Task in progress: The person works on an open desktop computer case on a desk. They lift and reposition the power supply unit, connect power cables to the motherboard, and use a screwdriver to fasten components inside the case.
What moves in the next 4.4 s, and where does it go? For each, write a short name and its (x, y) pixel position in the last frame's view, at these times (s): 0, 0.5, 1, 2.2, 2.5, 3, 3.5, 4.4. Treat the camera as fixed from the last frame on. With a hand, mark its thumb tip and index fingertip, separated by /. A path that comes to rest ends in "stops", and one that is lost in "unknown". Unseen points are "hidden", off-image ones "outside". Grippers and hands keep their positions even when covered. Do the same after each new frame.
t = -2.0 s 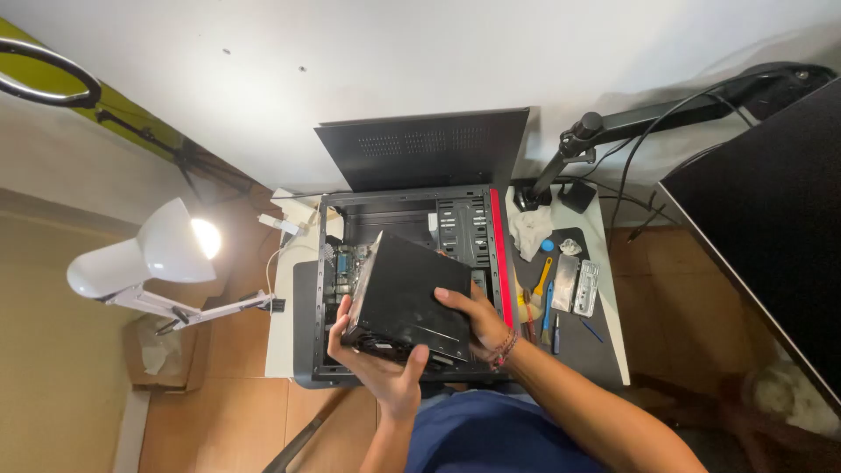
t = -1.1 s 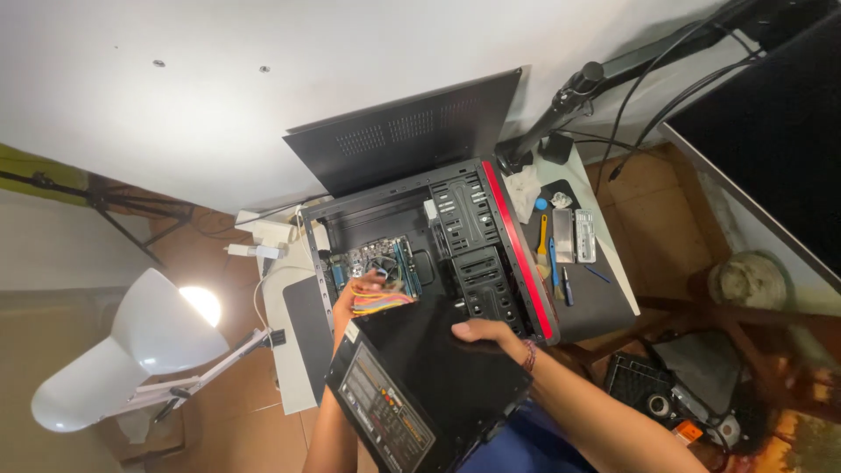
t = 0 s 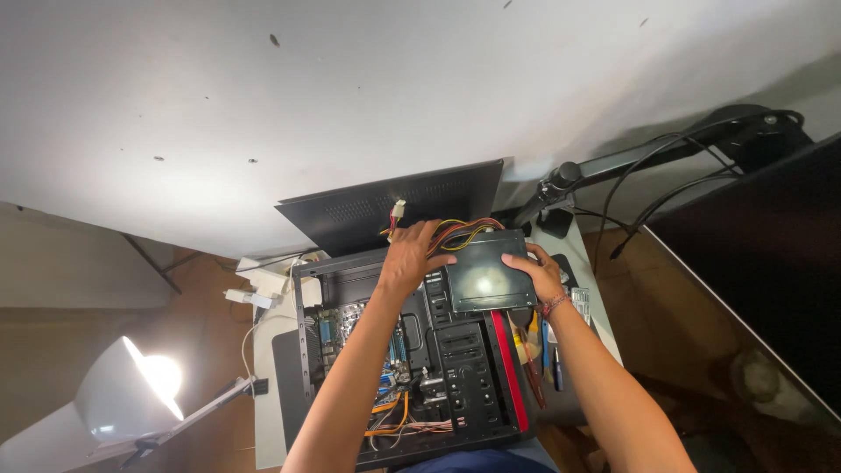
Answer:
black power supply unit with colored wires: (489, 271) (468, 264) (464, 259) (470, 270) stops
left hand: (455, 259)/(437, 221) (423, 246)/(402, 213) (406, 273)/(383, 243) (358, 392)/(354, 396) (356, 405)/(352, 407) (343, 414)/(344, 416) (341, 406)/(341, 409) (344, 404)/(342, 410)
right hand: (507, 258)/(513, 246) (483, 249)/(491, 232) (485, 256)/(498, 237) (388, 398)/(385, 388) (385, 386)/(385, 386) (374, 388)/(380, 380) (381, 391)/(375, 379) (376, 384)/(380, 387)

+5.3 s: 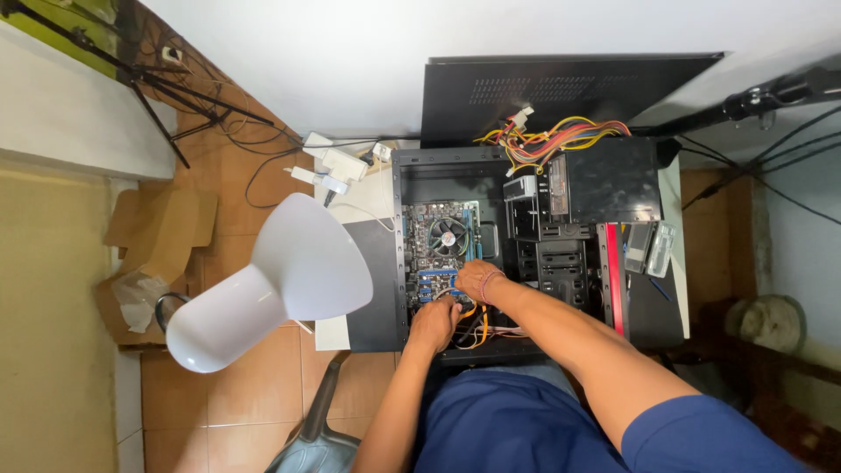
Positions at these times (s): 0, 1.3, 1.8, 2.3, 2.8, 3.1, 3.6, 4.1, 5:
black cables with small connectors: hidden (574, 322) (591, 314) (605, 314) (573, 330) (580, 328) (541, 310) (565, 291) (565, 291)
orange SATA cable: (481, 335) (430, 325) (423, 320) (474, 338) (470, 338) (467, 340) (480, 344) stops
left hand: (458, 304)/(451, 309) (486, 284)/(484, 285) (488, 295)/(485, 298) (482, 298)/(478, 293) (475, 299)/(468, 300) (470, 294)/(471, 292) (480, 310)/(469, 305) (477, 306)/(473, 318) (479, 326)/(460, 333)
right hand: (465, 287)/(468, 288) (592, 303)/(588, 289) (616, 298)/(602, 278) (626, 296)/(622, 282) (586, 310)/(581, 298) (593, 305)/(598, 291) (547, 295)/(548, 285) (477, 303)/(481, 297) (472, 303)/(472, 303)

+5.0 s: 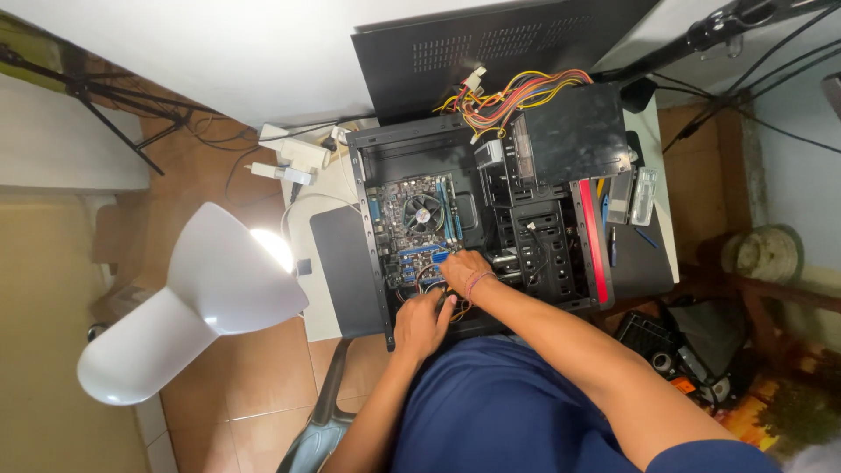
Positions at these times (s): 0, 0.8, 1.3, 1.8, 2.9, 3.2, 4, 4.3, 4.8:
black cables with small connectors: (539, 250) (507, 238) (527, 266) (561, 267) (578, 243) (581, 248) (555, 237) (518, 224) (503, 214)
small brush with red handle: hidden hidden hidden (687, 275) (616, 240) (610, 227) (633, 246) (585, 235) (554, 222)
left hand: (453, 299)/(437, 309) (460, 268)/(455, 284) (516, 279)/(515, 252) (592, 280)/(567, 255) (612, 275)/(620, 271) (640, 278)/(644, 270) (614, 264)/(602, 268) (560, 250)/(551, 256) (534, 235)/(527, 244)
right hand: (451, 274)/(452, 274) (586, 214)/(574, 217) (579, 246)/(571, 251) (605, 288)/(596, 281) (609, 232)/(610, 229) (607, 235)/(608, 233) (620, 233)/(599, 242) (576, 222)/(558, 224) (550, 211)/(561, 236)

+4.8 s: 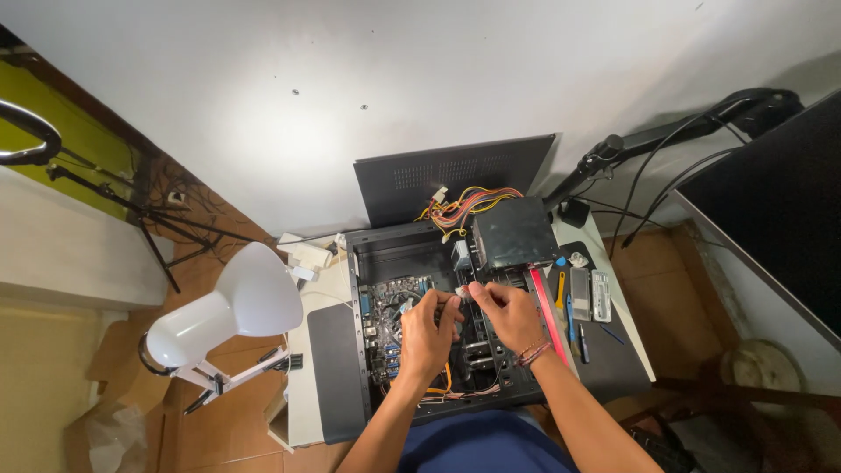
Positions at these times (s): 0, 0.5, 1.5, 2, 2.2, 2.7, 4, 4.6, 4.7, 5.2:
black cables with small connectors: (449, 298) (450, 299) (471, 315) (464, 313) (457, 312) (432, 314) (428, 320) (444, 332) (451, 333) (473, 326)
small brush with red handle: (476, 293) (475, 296) (495, 298) (487, 298) (479, 299) (474, 311) (448, 318) (485, 301) (485, 301) (534, 301)
left hand: (457, 297)/(456, 307) (459, 298)/(460, 307) (478, 310)/(478, 314) (468, 310)/(470, 314) (459, 308)/(463, 314) (445, 313)/(440, 298) (433, 316)/(435, 326) (453, 328)/(451, 323) (459, 330)/(456, 323) (472, 326)/(453, 327)
right hand: (474, 287)/(490, 312) (473, 292)/(483, 303) (490, 290)/(482, 300) (484, 286)/(477, 294) (474, 288)/(481, 306) (473, 303)/(468, 313) (444, 315)/(451, 319) (484, 294)/(475, 307) (491, 293)/(480, 313) (507, 299)/(501, 298)

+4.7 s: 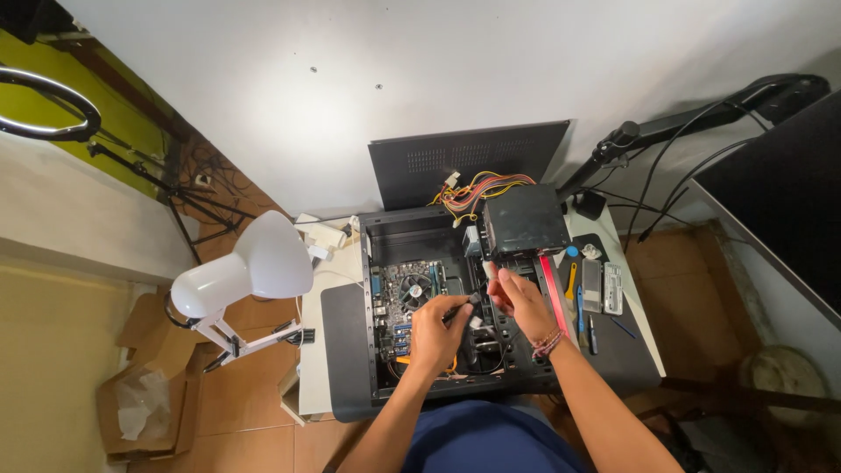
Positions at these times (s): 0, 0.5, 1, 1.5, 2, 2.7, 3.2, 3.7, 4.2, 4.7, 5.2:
black cables with small connectors: (461, 307) (483, 298) (474, 300) (488, 320) (474, 324) (456, 309) (448, 306) (438, 299) (453, 314) (465, 310) (472, 306)
small brush with red handle: (497, 280) (544, 280) (530, 290) (510, 313) (496, 320) (474, 314) (469, 308) (486, 286) (496, 275) (501, 297) (493, 285)
left hand: (470, 305)/(467, 298) (482, 298)/(463, 299) (484, 303)/(488, 288) (462, 298)/(476, 282) (453, 300)/(458, 282) (441, 293)/(448, 274) (435, 298)/(445, 278) (443, 313)/(444, 313) (447, 317)/(459, 314) (464, 309)/(467, 303) (473, 313)/(473, 303)
right hand: (504, 273)/(492, 293) (519, 279)/(514, 278) (521, 293)/(518, 295) (494, 316)/(512, 319) (477, 325)/(494, 325) (460, 309)/(467, 323) (465, 294)/(471, 325) (465, 293)/(466, 296) (473, 286)/(465, 274) (501, 296)/(490, 298) (493, 284)/(498, 291)

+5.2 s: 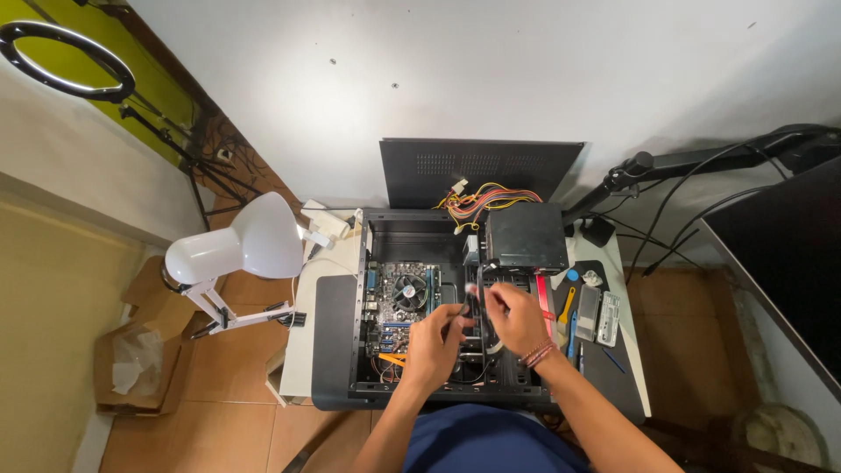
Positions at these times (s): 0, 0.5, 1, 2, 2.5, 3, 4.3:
black cables with small connectors: (460, 311) (452, 308) (446, 310) (461, 300) (471, 292) (483, 296) (471, 279)
small brush with red handle: (485, 294) (480, 283) (475, 287) (511, 280) (526, 302) (531, 289) (481, 305)
left hand: (459, 318)/(462, 309) (449, 316)/(455, 306) (439, 316)/(448, 310) (441, 320)/(451, 315) (448, 321)/(458, 317) (461, 323)/(470, 318) (453, 284)/(461, 311)
right hand: (484, 293)/(489, 301) (476, 282)/(484, 298) (473, 285)/(470, 286) (499, 279)/(496, 271) (511, 275)/(514, 252) (530, 277)/(512, 265) (476, 302)/(473, 303)

